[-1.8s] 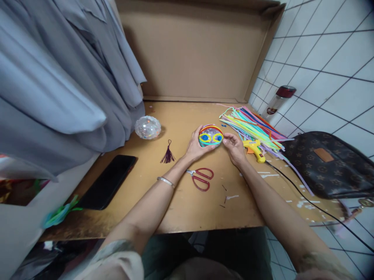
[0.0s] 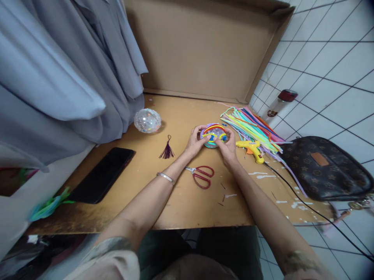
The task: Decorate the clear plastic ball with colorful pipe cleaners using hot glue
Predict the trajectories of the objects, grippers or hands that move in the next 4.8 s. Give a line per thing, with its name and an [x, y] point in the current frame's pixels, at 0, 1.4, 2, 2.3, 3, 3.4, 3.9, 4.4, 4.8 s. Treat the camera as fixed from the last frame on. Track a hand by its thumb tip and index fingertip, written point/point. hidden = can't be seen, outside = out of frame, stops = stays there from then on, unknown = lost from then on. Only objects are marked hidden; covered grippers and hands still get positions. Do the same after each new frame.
blue pipe cleaner: [209, 138] [210, 137] [210, 135] [210, 135] [211, 136] [212, 137] [215, 142] [212, 141] [211, 142]
left hand: [211, 136]/[206, 129] [209, 134]/[205, 129] [205, 132]/[202, 134] [210, 138]/[206, 136] [210, 140]/[208, 142] [212, 141]/[209, 145] [215, 143]/[210, 147] [212, 143]/[209, 146] [210, 141]/[209, 144]
right hand: [214, 138]/[224, 130] [214, 137]/[224, 128] [216, 137]/[225, 128] [213, 138]/[221, 126] [213, 139]/[222, 126] [214, 139]/[222, 128] [214, 141]/[221, 129] [211, 140]/[214, 125] [207, 139]/[213, 125]

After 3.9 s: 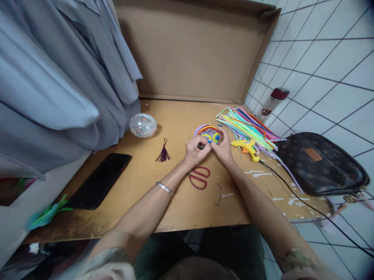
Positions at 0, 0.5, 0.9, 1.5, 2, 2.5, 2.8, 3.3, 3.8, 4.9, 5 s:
blue pipe cleaner: [209, 142] [206, 142] [205, 143] [210, 146] [206, 139] [198, 138] [194, 136] [187, 135] [194, 136] [201, 145] [202, 144]
left hand: [209, 143]/[205, 147] [207, 143]/[204, 147] [203, 142]/[203, 145] [211, 146]/[205, 150] [189, 130]/[195, 142] [199, 138]/[202, 144] [195, 134]/[197, 146] [185, 127]/[188, 133] [192, 133]/[189, 135] [197, 149]/[196, 153] [198, 149]/[197, 154]
right hand: [209, 141]/[216, 129] [206, 141]/[209, 126] [202, 140]/[207, 126] [205, 141]/[210, 128] [204, 143]/[208, 127] [200, 141]/[207, 127] [201, 139]/[208, 126] [201, 139]/[211, 123] [206, 141]/[203, 140] [209, 143]/[209, 144] [210, 142]/[210, 143]

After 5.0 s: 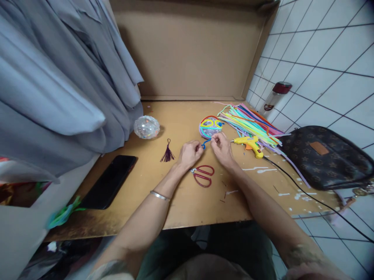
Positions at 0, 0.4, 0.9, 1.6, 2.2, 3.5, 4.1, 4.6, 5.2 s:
plastic ball decorated with colorful pipe cleaners: [210, 127] [210, 127] [210, 127] [210, 127] [210, 127] [208, 128] [209, 134] [209, 132] [210, 130]
blue pipe cleaner: [205, 143] [200, 135] [209, 142] [208, 140] [232, 149] hidden hidden hidden [220, 133]
dark purple tassel: [168, 152] [168, 152] [168, 152] [168, 152] [168, 152] hidden [197, 133] stops
left hand: [201, 148]/[200, 153] [189, 134]/[188, 137] [208, 143]/[202, 149] [199, 135]/[195, 140] [198, 128]/[193, 122] [194, 128]/[195, 130] [204, 133]/[203, 134] [200, 133]/[201, 133] unknown
right hand: [213, 140]/[212, 141] [212, 139]/[212, 141] [216, 132]/[218, 136] [223, 128]/[226, 134] [230, 130]/[233, 128] [208, 135]/[207, 121] [211, 144]/[212, 129] [208, 140]/[210, 123] [213, 136]/[219, 116]

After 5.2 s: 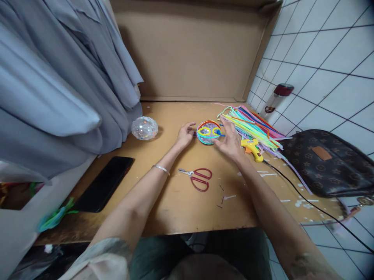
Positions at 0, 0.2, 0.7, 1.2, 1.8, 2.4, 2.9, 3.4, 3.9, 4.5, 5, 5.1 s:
blue pipe cleaner: [219, 135] [210, 140] [204, 146] [203, 144] [201, 144] [201, 145] [197, 141] [199, 142] [198, 143] [192, 153] [187, 147] [188, 147]
right hand: [211, 138]/[217, 119] [214, 143]/[216, 119] [202, 148]/[200, 134] [207, 146]/[206, 151] [209, 145]/[210, 148] [209, 144]/[213, 145] [203, 146]/[207, 149] [202, 150]/[204, 154] [199, 150]/[205, 155] [192, 157]/[195, 162] [197, 150]/[197, 153] [197, 149]/[200, 153]

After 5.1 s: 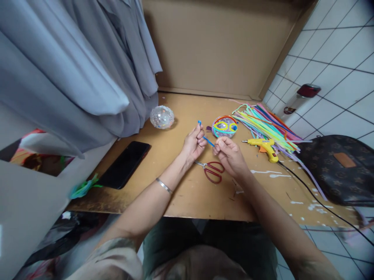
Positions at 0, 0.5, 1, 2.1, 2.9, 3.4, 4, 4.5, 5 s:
blue pipe cleaner: [206, 138] [216, 147] [220, 151] [218, 138] [218, 140] stops
left hand: [200, 120]/[200, 129] [213, 130]/[211, 137] [225, 140]/[219, 145] [218, 135]/[215, 138] [215, 142]/[214, 147] [214, 142]/[213, 147] [220, 140]/[217, 147] [222, 142]/[216, 147] [218, 140]/[216, 144]
right hand: [218, 141]/[219, 146] [228, 135]/[224, 136] [222, 140]/[221, 142] [221, 142]/[218, 145] [223, 141]/[221, 141] [222, 143]/[219, 145] [224, 142]/[221, 145] [224, 142]/[221, 141] [221, 144]/[217, 144]

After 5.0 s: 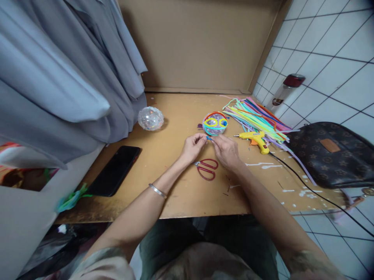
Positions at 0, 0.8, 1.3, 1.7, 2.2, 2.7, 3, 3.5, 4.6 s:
left hand: [208, 137]/[207, 141] [204, 136]/[203, 140] [208, 134]/[205, 140] [204, 137]/[203, 141] [207, 146]/[207, 148] [210, 137]/[207, 140] [212, 140]/[208, 144] [212, 141]/[210, 142] [208, 141]/[207, 146]

